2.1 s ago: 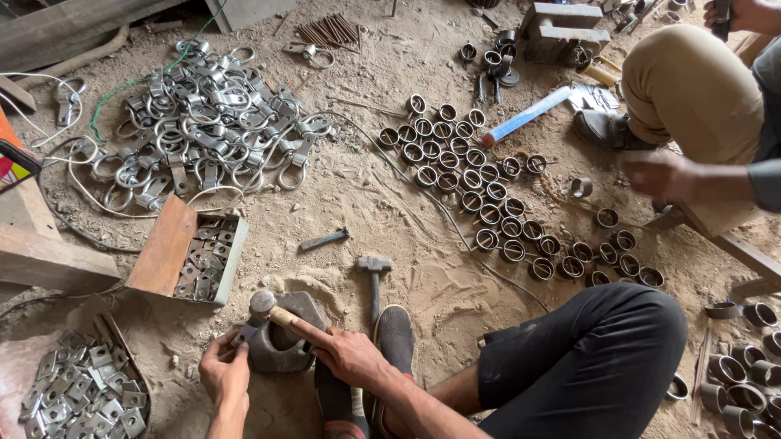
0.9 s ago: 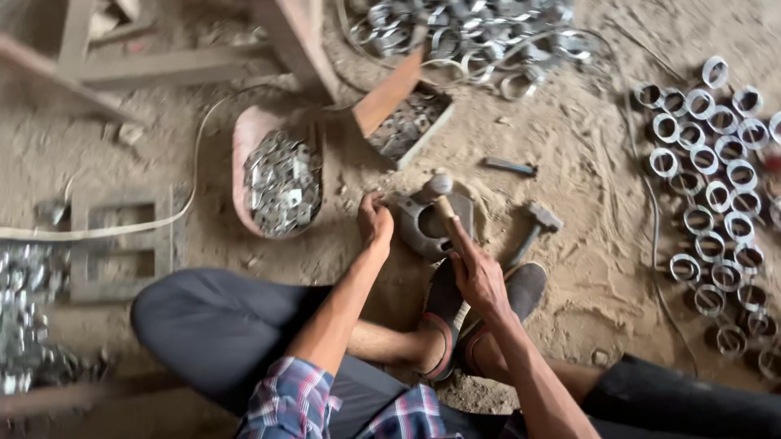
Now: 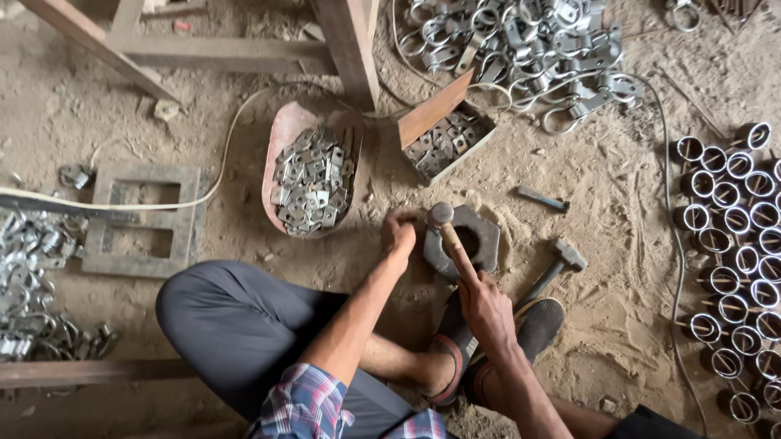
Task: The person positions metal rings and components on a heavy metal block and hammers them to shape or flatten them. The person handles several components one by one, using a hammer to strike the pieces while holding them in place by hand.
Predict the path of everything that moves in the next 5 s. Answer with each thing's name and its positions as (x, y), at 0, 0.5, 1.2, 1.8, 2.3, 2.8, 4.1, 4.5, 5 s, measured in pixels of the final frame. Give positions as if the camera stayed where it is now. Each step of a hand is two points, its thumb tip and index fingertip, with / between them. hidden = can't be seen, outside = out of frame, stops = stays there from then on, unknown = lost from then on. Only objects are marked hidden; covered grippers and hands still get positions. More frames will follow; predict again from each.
wooden-handled hammer: (455, 248) (476, 245) (474, 244) (476, 245) (481, 244) (450, 245) stops
small metal bracket with hole: (412, 218) (430, 227) (432, 227) (425, 228) (435, 231) (435, 231) hidden hidden hidden
left hand: (408, 227)/(416, 211) (436, 236)/(427, 222) (436, 233)/(419, 210) (428, 237)/(410, 204) (421, 247)/(409, 246) (425, 256)/(407, 245) (443, 276)/(407, 225) stops
right hand: (462, 281)/(463, 245) (477, 285)/(483, 246) (471, 282)/(479, 246) (470, 281)/(485, 243) (477, 283)/(487, 246) (451, 282)/(452, 247) (457, 281)/(460, 246) stops

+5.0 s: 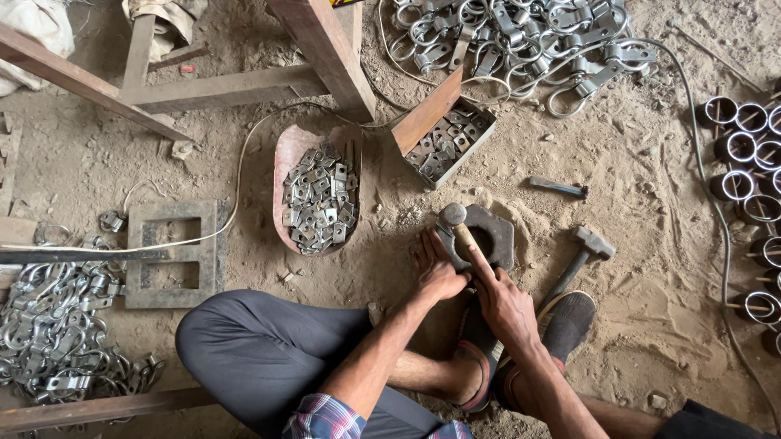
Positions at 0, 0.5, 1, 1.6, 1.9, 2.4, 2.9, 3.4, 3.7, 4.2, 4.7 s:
wooden-handled hammer: (471, 248) (470, 247) (470, 246) (486, 236) (489, 232) (491, 239) stops
left hand: (470, 276)/(428, 228) (469, 278)/(426, 229) (444, 236)/(433, 213) (452, 230)/(437, 206) (454, 235)/(440, 211) (453, 236)/(438, 208) (453, 237)/(433, 208) (456, 236)/(436, 211) (454, 236)/(435, 211) (442, 249)/(417, 220) (438, 263)/(419, 236)
right hand: (476, 283)/(476, 247) (476, 284)/(475, 246) (476, 282)/(473, 244) (487, 277)/(492, 239) (491, 275)/(498, 233) stops

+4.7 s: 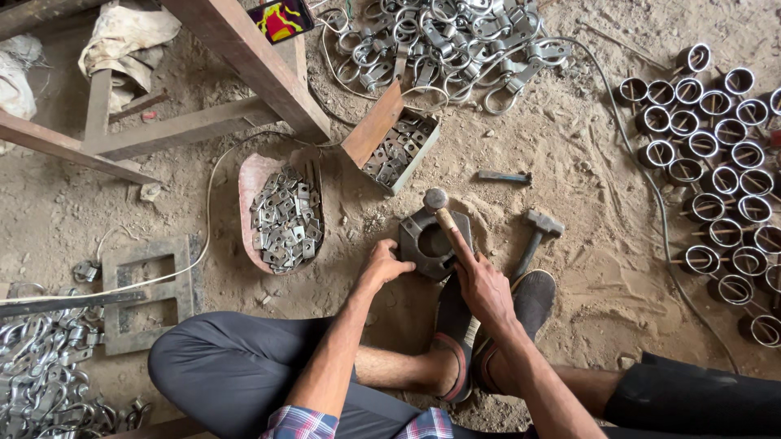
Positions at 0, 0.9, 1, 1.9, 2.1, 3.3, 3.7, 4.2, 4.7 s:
wooden-handled hammer: (453, 232) (452, 229) (452, 228) (454, 231) (453, 229) (426, 242) (431, 245) (443, 241) (442, 241)
small metal bracket with hole: (411, 226) (411, 226) (411, 226) (411, 226) (411, 226) (410, 247) (401, 236) (404, 231) (405, 226)
left hand: (412, 267)/(392, 244) (417, 264)/(398, 243) (417, 261)/(398, 244) (417, 263)/(398, 243) (417, 260)/(397, 241) (424, 264)/(402, 243) (417, 241)/(402, 220) (414, 238)/(400, 218) (414, 227)/(402, 212)
right hand: (457, 267)/(458, 226) (456, 266)/(458, 226) (457, 266)/(459, 226) (458, 266)/(459, 225) (458, 266)/(458, 224) (436, 277)/(429, 240) (441, 281)/(437, 242) (454, 279)/(449, 242) (448, 275)/(444, 239)

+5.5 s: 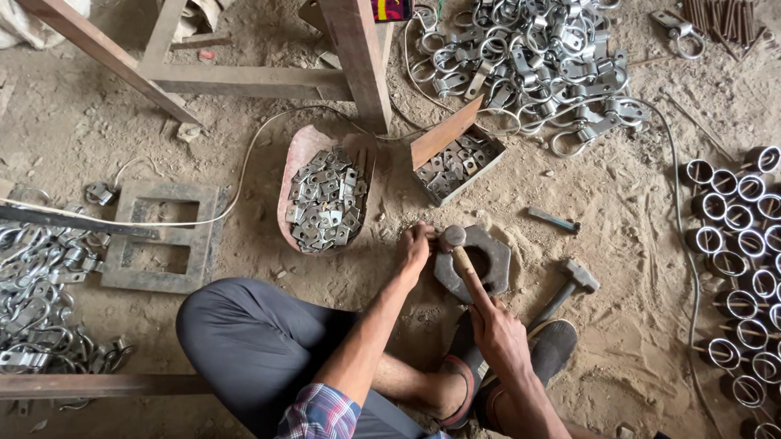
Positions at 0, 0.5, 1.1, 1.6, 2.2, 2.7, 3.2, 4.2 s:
wooden-handled hammer: (466, 268) (468, 276) (495, 268) stops
small metal bracket with hole: (432, 237) (431, 244) (450, 245) stops
left hand: (420, 223)/(432, 235) (433, 242)/(444, 230) (454, 259)/(452, 231) (459, 247)/(450, 233) (454, 257)/(441, 220) (454, 256)/(445, 222) (452, 256)/(440, 228) (453, 254)/(439, 231)
right hand: (472, 309)/(475, 269) (474, 314)/(474, 275) (492, 309)/(503, 269) (493, 307)/(504, 268) stops

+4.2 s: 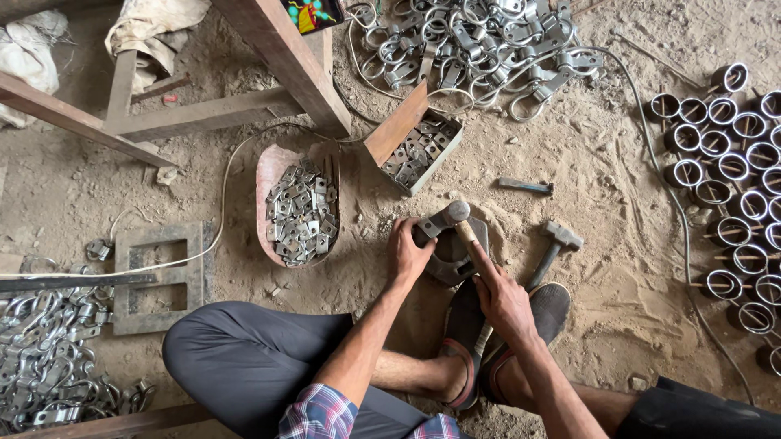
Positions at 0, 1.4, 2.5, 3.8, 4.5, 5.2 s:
wooden-handled hammer: (472, 243) (445, 251) (454, 261) (457, 261) (458, 258) (466, 247)
small metal bracket with hole: (427, 229) (415, 245) hidden hidden hidden hidden
small metal bracket with hole: hidden hidden hidden hidden (398, 194) (420, 222)
left hand: (434, 240)/(417, 220) (423, 250)/(411, 238) (407, 137)/(413, 143) (304, 202)/(299, 185) (405, 198)/(402, 190) (415, 220)/(416, 213)
right hand: (476, 280)/(479, 240) (456, 288)/(451, 249) (463, 297)/(459, 257) (464, 295)/(460, 255) (467, 292)/(462, 252) (469, 282)/(473, 243)

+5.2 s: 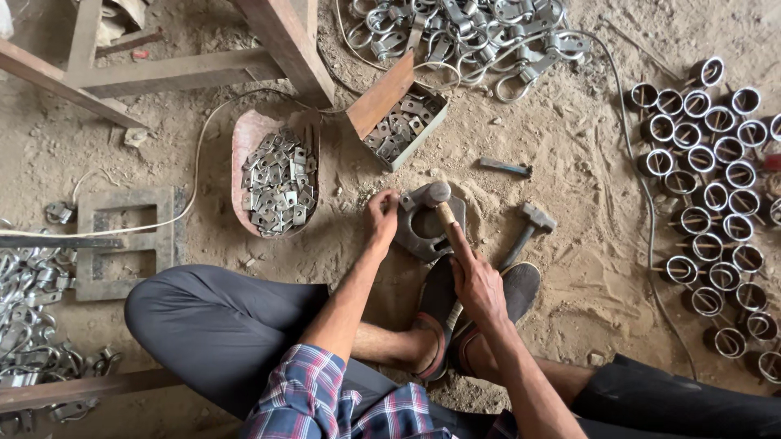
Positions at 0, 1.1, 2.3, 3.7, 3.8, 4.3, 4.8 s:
wooden-handled hammer: (451, 226) (433, 222) (439, 228) (448, 225) (450, 227) (457, 227) (458, 227)
left hand: (400, 198)/(402, 192) (385, 217)/(390, 198) (396, 205)/(398, 191) (407, 205)/(404, 193) (408, 207)/(404, 190) (413, 197)/(406, 184) (421, 209)/(416, 191)
right hand: (452, 260)/(459, 222) (439, 255)/(439, 218) (446, 264)/(444, 226) (450, 261)/(454, 222) (450, 262)/(454, 223) (459, 262)/(465, 223) (461, 261)/(466, 224)

